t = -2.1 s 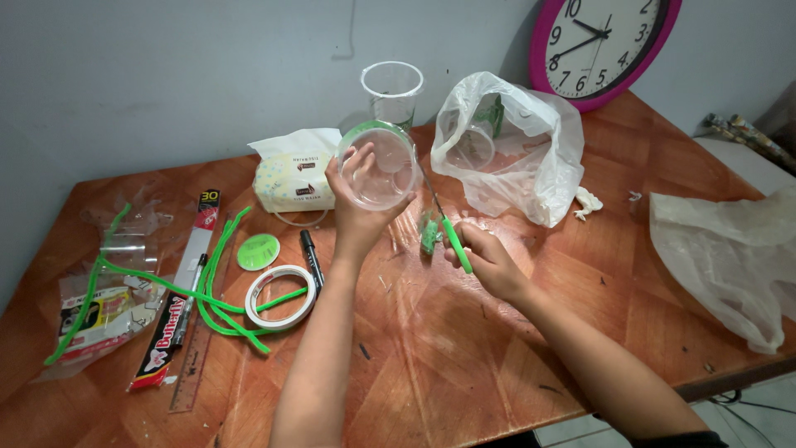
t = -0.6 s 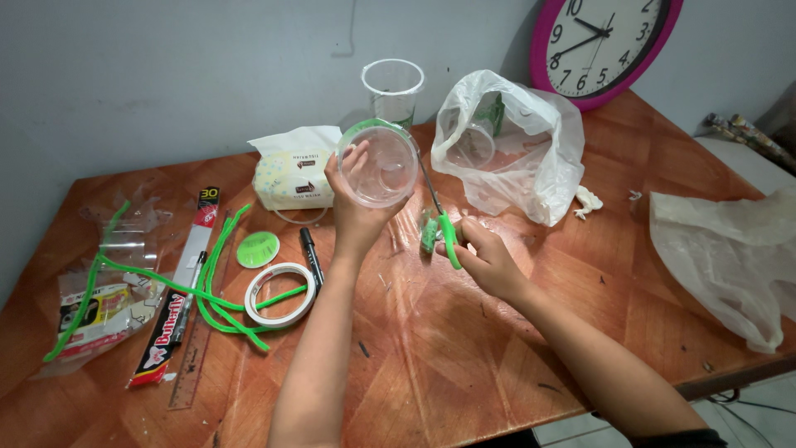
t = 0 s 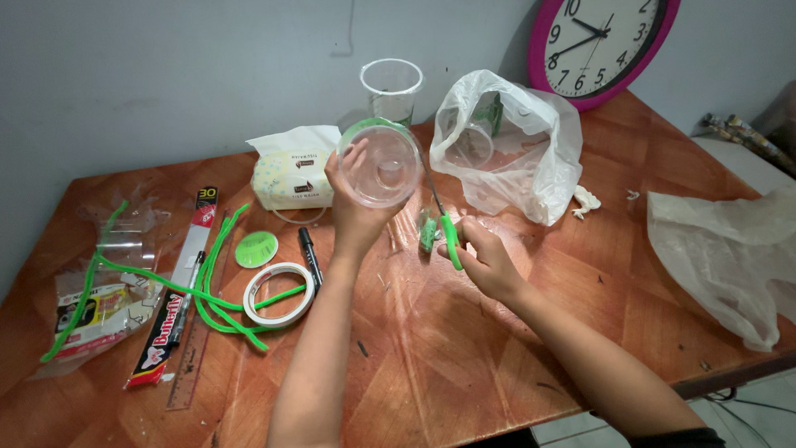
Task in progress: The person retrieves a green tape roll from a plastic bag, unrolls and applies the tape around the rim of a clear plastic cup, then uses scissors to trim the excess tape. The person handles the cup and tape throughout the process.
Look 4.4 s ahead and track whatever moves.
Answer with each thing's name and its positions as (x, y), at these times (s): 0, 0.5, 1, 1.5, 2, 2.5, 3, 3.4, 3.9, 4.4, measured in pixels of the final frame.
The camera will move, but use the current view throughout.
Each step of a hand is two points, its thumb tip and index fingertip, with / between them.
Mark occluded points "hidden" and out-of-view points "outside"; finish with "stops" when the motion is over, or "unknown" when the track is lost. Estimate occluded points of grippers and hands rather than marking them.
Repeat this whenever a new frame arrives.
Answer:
clear plastic cup with green-edged rim: (379, 164) (382, 166) (380, 165) (377, 165) (374, 166) (372, 165) (371, 165) (346, 155) (359, 176) (365, 195)
green-handled scissors: (446, 224) (446, 221) (443, 217) (443, 217) (443, 216) (444, 216) (444, 217) (453, 218) (482, 239) (475, 245)
left hand: (414, 192)/(342, 147) (415, 194)/(347, 147) (410, 193)/(346, 146) (407, 193)/(343, 145) (404, 195)/(341, 145) (403, 193)/(338, 145) (398, 193)/(334, 142) (375, 188)/(309, 133) (371, 231)/(347, 145) (366, 252)/(360, 161)
right hand: (441, 251)/(456, 248) (441, 250)/(460, 250) (450, 246)/(466, 248) (451, 245)/(468, 244) (448, 243)/(470, 242) (449, 242)/(471, 239) (448, 241)/(468, 235) (462, 238)/(478, 231) (499, 252)/(513, 245) (492, 263)/(509, 252)

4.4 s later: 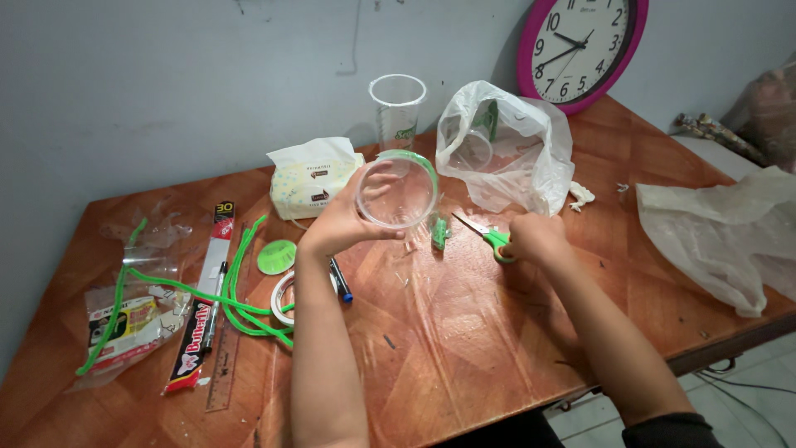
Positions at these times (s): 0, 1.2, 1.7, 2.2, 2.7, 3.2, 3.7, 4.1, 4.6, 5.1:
clear plastic cup with green-edged rim: (397, 192) (414, 191) (415, 187) (419, 184) (415, 186) (405, 183) (402, 182) (402, 184) stops
green-handled scissors: (490, 236) hidden (518, 235) stops
left hand: (401, 242)/(389, 163) (415, 236)/(385, 148) (430, 213)/(427, 211) (433, 215)/(431, 215) (425, 215)/(427, 215) (410, 209)/(410, 207) (409, 207)/(407, 207) (410, 208)/(407, 207) (410, 209)/(409, 208) (419, 212)/(415, 209)
right hand: (505, 253)/(520, 243) (446, 210)/(445, 205) (441, 209)/(442, 198) (441, 206)/(444, 198) (444, 191)/(449, 183) (455, 180)/(452, 173) (445, 209)/(451, 209) (445, 212)/(444, 203) (434, 207)/(440, 192) (435, 203)/(435, 193)

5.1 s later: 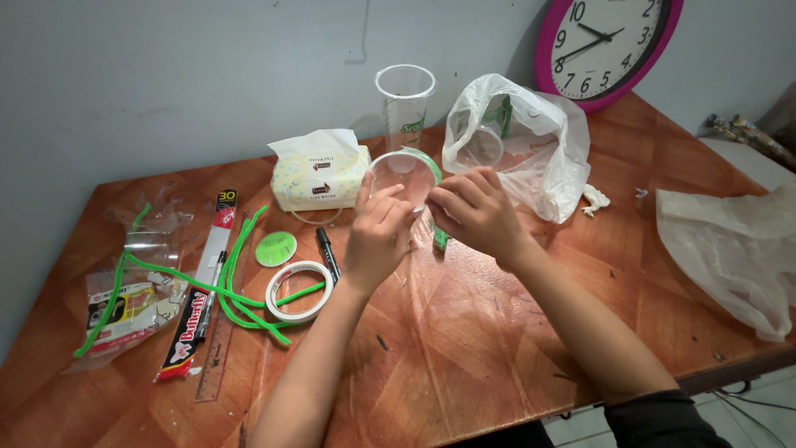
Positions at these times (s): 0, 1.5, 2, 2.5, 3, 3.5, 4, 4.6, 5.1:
clear plastic cup with green-edged rim: (404, 183) (392, 188) (401, 197) (402, 188) (392, 191) stops
green-handled scissors: (506, 252) (506, 252) (500, 240) (499, 238) (493, 191) (475, 191) (458, 213) stops
left hand: (414, 213)/(410, 210) (415, 218)/(359, 177) (424, 221)/(365, 188) (421, 203)/(365, 181) (414, 205)/(358, 185) stops
right hand: (431, 205)/(431, 195) (459, 207)/(457, 191) (513, 252)/(517, 238) (515, 250)/(524, 240) (505, 217)/(489, 212) (464, 226)/(464, 220) (464, 250)/(470, 244) (465, 250)/(472, 245) (467, 248)/(479, 241)

